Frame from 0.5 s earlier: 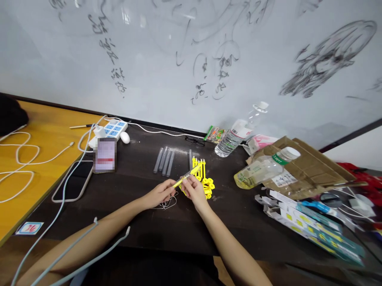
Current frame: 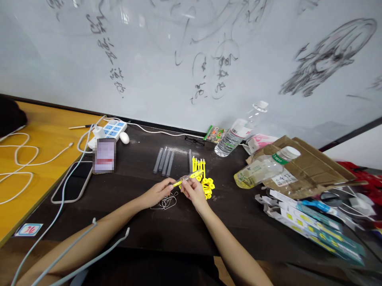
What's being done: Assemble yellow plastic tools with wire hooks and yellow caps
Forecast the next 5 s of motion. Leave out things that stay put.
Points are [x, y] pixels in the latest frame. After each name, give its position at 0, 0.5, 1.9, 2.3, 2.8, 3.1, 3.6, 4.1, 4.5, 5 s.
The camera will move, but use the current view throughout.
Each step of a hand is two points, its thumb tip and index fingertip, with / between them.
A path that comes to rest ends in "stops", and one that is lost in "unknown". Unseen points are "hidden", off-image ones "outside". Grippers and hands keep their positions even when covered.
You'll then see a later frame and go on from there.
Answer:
yellow plastic tool with wire hook: [176, 184] [177, 184] [163, 179] [173, 186] [168, 188] [167, 189] [168, 189] [169, 188] [170, 189] [168, 192]
clear plastic tube: [190, 176] [201, 171] [175, 162] stops
yellow plastic cap: hidden hidden [178, 166] [182, 181] [181, 186] [181, 188] [182, 190] [178, 188] [177, 189] [176, 191]
left hand: [174, 186]/[177, 187] [174, 186]/[176, 187] [167, 176]/[168, 179] [174, 187]/[172, 191] [171, 190]/[173, 189] [174, 190]/[176, 189] [174, 190]/[176, 190] [172, 189]/[174, 188] [172, 191]/[174, 190] [174, 193]/[174, 190]
right hand: [183, 180]/[181, 180] [195, 173]/[194, 176] [181, 156]/[174, 159] [183, 181]/[179, 186] [181, 186]/[180, 193] [179, 188]/[182, 196] [177, 191]/[179, 192] [179, 187]/[179, 193] [176, 190]/[177, 194] [176, 190]/[178, 196]

